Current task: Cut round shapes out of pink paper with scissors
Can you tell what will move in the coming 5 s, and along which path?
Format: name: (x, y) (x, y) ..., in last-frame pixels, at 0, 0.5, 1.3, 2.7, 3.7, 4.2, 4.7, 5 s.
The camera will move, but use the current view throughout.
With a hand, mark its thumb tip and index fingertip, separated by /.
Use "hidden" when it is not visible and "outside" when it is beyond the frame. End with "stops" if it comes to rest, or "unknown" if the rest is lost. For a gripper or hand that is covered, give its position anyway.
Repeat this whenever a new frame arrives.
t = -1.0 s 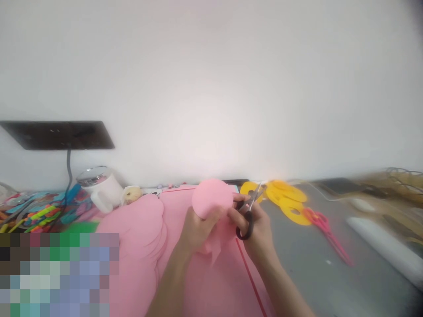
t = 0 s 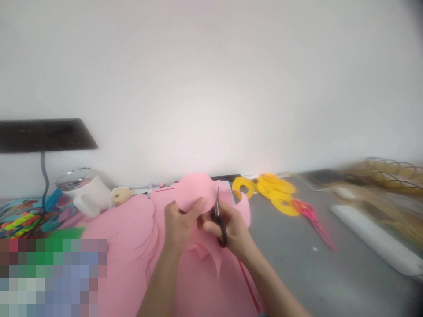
black-handled scissors: (218, 216) (218, 214) (235, 205) (219, 214) (218, 215) (235, 205) (229, 209) (220, 214)
pink paper sheet with cutouts: (211, 243) (212, 243) (215, 229) (212, 243) (212, 245) (215, 234) (216, 238) (214, 246)
left hand: (204, 202)/(198, 212) (206, 202)/(200, 218) (208, 205)/(205, 216) (203, 203)/(199, 214) (201, 199)/(196, 220) (209, 203)/(205, 216) (209, 198)/(207, 221) (205, 199)/(202, 221)
right hand: (199, 225)/(211, 223) (200, 221)/(210, 224) (218, 201)/(221, 201) (200, 221)/(210, 221) (200, 219)/(211, 225) (216, 202)/(223, 203) (209, 207)/(218, 212) (200, 220)/(209, 220)

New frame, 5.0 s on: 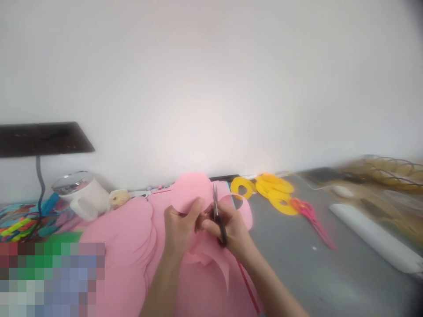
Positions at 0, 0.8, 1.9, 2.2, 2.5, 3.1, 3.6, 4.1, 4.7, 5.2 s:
black-handled scissors: (217, 216) (219, 216) (217, 216) (220, 213) (235, 206) (216, 217) (215, 217) (216, 217) (215, 217) (230, 207)
pink paper circle: (192, 193) (194, 194) (194, 195) (194, 194) (198, 198) (191, 197) (192, 198) (191, 197) (190, 197) (199, 201)
pink paper sheet with cutouts: (212, 248) (213, 248) (212, 248) (214, 246) (217, 240) (213, 249) (212, 249) (212, 251) (212, 251) (215, 242)
left hand: (203, 200)/(200, 222) (204, 202)/(202, 223) (204, 202)/(200, 225) (203, 202)/(198, 229) (210, 206)/(207, 226) (203, 202)/(198, 224) (204, 203)/(198, 225) (204, 202)/(198, 225) (201, 203)/(195, 227) (208, 209)/(203, 228)
right hand: (197, 222)/(207, 222) (196, 220)/(208, 226) (196, 223)/(206, 225) (203, 213)/(210, 219) (217, 202)/(222, 201) (196, 224)/(207, 224) (196, 225)/(207, 223) (196, 224)/(205, 226) (199, 226)/(205, 227) (210, 207)/(218, 209)

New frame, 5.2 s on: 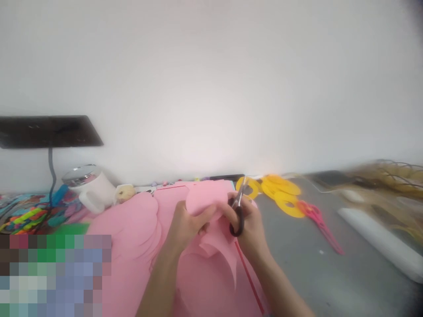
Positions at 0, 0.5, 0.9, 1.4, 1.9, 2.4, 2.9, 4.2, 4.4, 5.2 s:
black-handled scissors: (237, 206) (225, 213) (219, 216) (223, 215) (225, 214) (223, 215) (225, 213) (238, 206) (233, 208) (222, 215)
pink paper circle: (206, 198) (189, 188) (193, 189) (200, 191) (201, 192) (200, 192) (201, 191) (209, 197) (206, 199) (198, 197)
pink paper sheet with cutouts: (221, 240) (219, 247) (218, 249) (219, 248) (220, 248) (219, 248) (220, 246) (222, 242) (220, 246) (221, 251)
left hand: (215, 206)/(209, 225) (200, 194)/(195, 213) (203, 196)/(196, 218) (208, 197)/(202, 219) (209, 196)/(205, 222) (209, 198)/(203, 218) (208, 196)/(205, 220) (208, 197)/(199, 216) (211, 199)/(206, 218) (204, 201)/(198, 212)
right hand: (218, 205)/(224, 207) (207, 217)/(212, 212) (202, 224)/(208, 216) (206, 223)/(211, 222) (206, 217)/(210, 223) (206, 223)/(218, 221) (206, 217)/(216, 220) (220, 204)/(224, 206) (215, 208)/(224, 210) (206, 223)/(218, 222)

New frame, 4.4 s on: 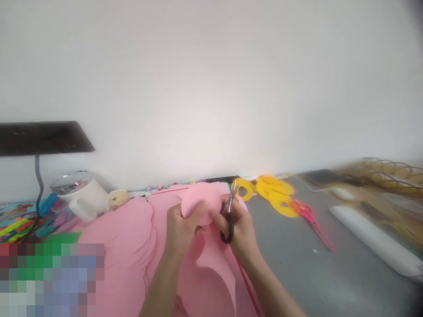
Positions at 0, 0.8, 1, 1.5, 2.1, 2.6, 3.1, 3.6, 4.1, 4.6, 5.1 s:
black-handled scissors: (228, 211) (217, 219) (217, 218) (216, 219) (217, 220) (217, 219) (216, 219) (216, 220) (216, 219) (228, 210) (224, 213)
pink paper circle: (201, 203) (193, 201) (192, 202) (191, 202) (191, 203) (191, 204) (191, 203) (191, 203) (189, 202) (194, 206) (192, 201)
pink paper sheet with cutouts: (215, 250) (216, 256) (216, 256) (216, 257) (217, 258) (217, 257) (216, 258) (217, 259) (217, 258) (217, 252) (217, 252)
left hand: (206, 202)/(201, 222) (199, 205)/(193, 216) (199, 204)/(191, 219) (199, 206)/(191, 214) (198, 203)/(191, 215) (198, 203)/(190, 217) (197, 204)/(189, 217) (197, 203)/(189, 216) (198, 204)/(190, 213) (201, 204)/(191, 218) (200, 199)/(192, 218)
right hand: (209, 211)/(219, 213) (200, 228)/(213, 226) (199, 228)/(210, 226) (201, 229)/(214, 227) (200, 232)/(214, 226) (199, 231)/(215, 228) (200, 232)/(216, 227) (200, 233)/(215, 229) (203, 230)/(214, 231) (210, 211)/(216, 212) (206, 215)/(214, 216)

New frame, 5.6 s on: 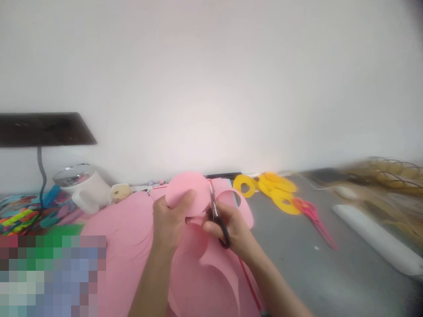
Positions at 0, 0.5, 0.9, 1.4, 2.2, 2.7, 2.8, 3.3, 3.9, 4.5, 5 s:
black-handled scissors: (215, 216) (217, 216) (217, 215) (217, 215) (217, 215) (217, 215) (217, 216) (229, 206) (219, 213) stops
pink paper circle: (188, 194) (191, 196) (192, 196) (190, 196) (191, 197) (190, 198) (190, 198) (194, 201) (188, 193) (191, 196) (192, 196)
pink paper sheet with cutouts: (216, 253) (216, 253) (216, 252) (217, 252) (217, 251) (216, 251) (216, 251) (218, 243) (215, 249) stops
left hand: (197, 192)/(188, 208) (199, 194)/(191, 210) (200, 196)/(193, 211) (197, 194)/(190, 210) (199, 196)/(189, 211) (199, 197)/(189, 209) (198, 196)/(189, 206) (203, 200)/(194, 211) (197, 191)/(188, 207) (199, 195)/(191, 210) (200, 198)/(191, 211)
right hand: (199, 226)/(209, 224) (203, 222)/(213, 225) (202, 221)/(212, 225) (203, 221)/(210, 226) (199, 226)/(215, 224) (200, 227)/(215, 225) (201, 227)/(214, 226) (211, 206)/(216, 204) (201, 219)/(210, 217) (199, 223)/(214, 225) (200, 223)/(216, 224)

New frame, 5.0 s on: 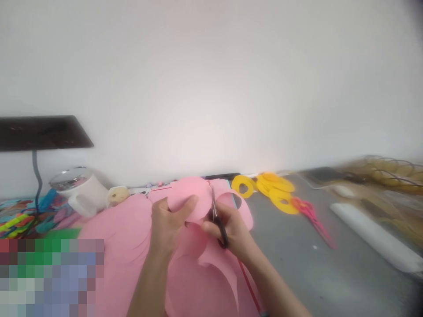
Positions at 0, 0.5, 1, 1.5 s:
black-handled scissors: (215, 217) (216, 215) (235, 203) (230, 207)
pink paper circle: (190, 198) (190, 198) (198, 203) (198, 201)
pink paper sheet with cutouts: (214, 253) (215, 252) (218, 244) (218, 245)
right hand: (198, 225)/(215, 225) (200, 221)/(213, 225) (217, 202)/(221, 199) (212, 207)/(218, 210)

